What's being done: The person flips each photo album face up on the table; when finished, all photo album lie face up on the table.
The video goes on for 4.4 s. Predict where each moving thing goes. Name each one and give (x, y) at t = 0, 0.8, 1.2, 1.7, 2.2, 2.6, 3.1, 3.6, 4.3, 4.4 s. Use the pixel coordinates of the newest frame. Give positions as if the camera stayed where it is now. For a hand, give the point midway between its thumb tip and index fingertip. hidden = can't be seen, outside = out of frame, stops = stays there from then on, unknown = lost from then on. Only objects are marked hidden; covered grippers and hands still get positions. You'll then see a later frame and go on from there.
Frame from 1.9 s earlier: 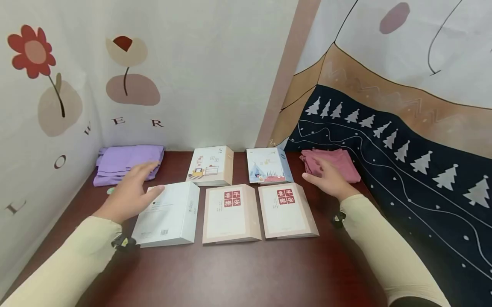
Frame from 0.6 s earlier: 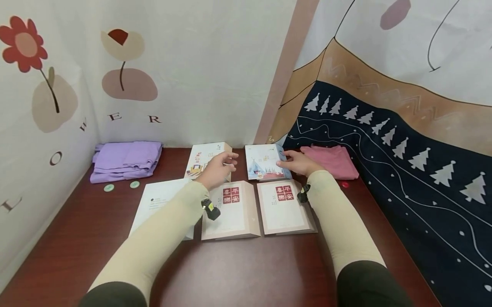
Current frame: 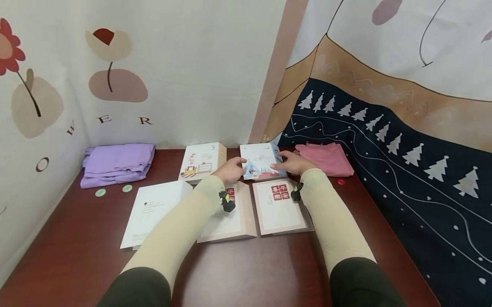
white photo album with blue illustration: (261, 161) (261, 160) (263, 161) (262, 158) (258, 156) (252, 155) (250, 152) (257, 151) (261, 156) (262, 157)
left hand: (240, 165) (238, 162) (239, 162) (244, 161) (240, 158) (236, 156) (230, 141) (236, 147) (238, 159) (235, 159)
right hand: (268, 160) (268, 161) (270, 160) (270, 160) (259, 157) (251, 162) (247, 158) (248, 150) (270, 149) (272, 152)

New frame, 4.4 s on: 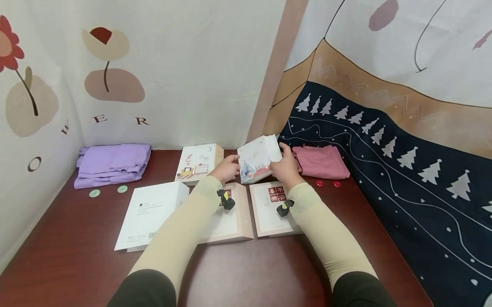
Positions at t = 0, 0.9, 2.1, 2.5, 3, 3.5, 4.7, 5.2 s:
left hand: (233, 160) (218, 158) (175, 160) (173, 163) (176, 162) (177, 164) (171, 141) (190, 156)
right hand: (269, 153) (261, 157) (210, 162) (206, 166) (207, 167) (206, 168) (193, 156) (195, 154)

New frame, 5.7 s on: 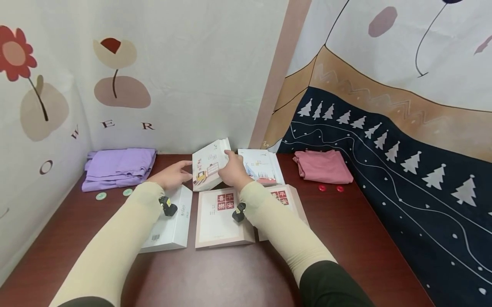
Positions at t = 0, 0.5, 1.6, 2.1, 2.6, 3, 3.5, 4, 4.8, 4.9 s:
white photo album with yellow illustration: (210, 164) (206, 168) (200, 168) stops
plain white photo album with black lettering: (160, 218) (160, 218) (160, 218) (160, 218) (160, 218) (158, 219) (157, 218) (156, 218) (151, 211) (151, 209)
left hand: (184, 169) (182, 167) (176, 166) (160, 170) (141, 190) (127, 204) (121, 220) (124, 219) (115, 204) (117, 201)
right hand: (215, 161) (210, 169) (202, 169) (200, 169) (184, 198) (176, 210) (168, 222) (165, 224) (162, 219) (162, 219)

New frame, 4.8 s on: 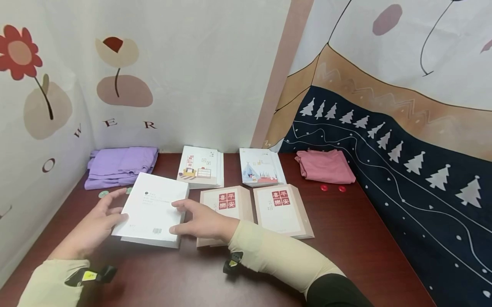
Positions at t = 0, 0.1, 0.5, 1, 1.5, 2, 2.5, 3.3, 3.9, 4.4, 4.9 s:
plain white photo album with black lettering: (153, 210) (152, 208) (159, 208) (170, 214) (170, 216) (163, 217) stops
left hand: (117, 202) (119, 200) (130, 197) (146, 207) (143, 210) (134, 211) (131, 208) (190, 211) (196, 211) (200, 215) (201, 214)
right hand: (163, 218) (163, 219) (162, 210) (175, 199) (177, 207) (171, 209) (177, 195) (228, 193) (233, 207) stops

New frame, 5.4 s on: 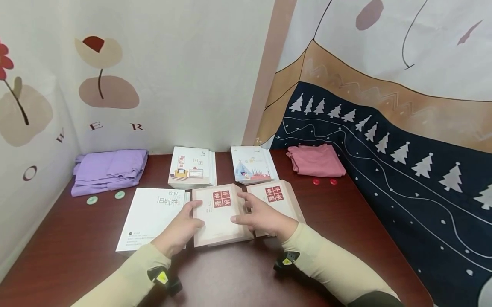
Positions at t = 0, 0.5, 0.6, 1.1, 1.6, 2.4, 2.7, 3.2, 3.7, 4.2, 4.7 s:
beige photo album with red characters: (221, 215) (219, 210) (218, 209) (222, 204) (225, 215) stops
left hand: (195, 214) (194, 200) (191, 196) (198, 196) (210, 206) (198, 206) (195, 200) (216, 199) (238, 205) (248, 209) (251, 209)
right hand: (227, 205) (226, 203) (225, 203) (226, 194) (228, 199) (233, 202) (239, 191) (265, 186) (276, 191) (282, 199) (283, 201)

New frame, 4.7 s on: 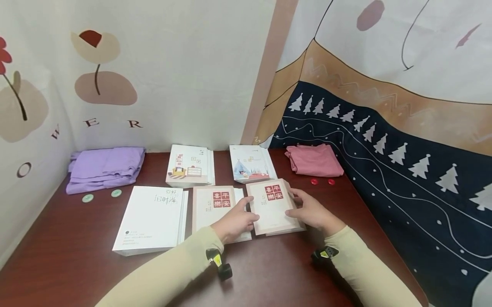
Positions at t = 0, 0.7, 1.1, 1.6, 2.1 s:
left hand: (250, 209) (252, 208) (250, 209) (251, 206) (256, 194)

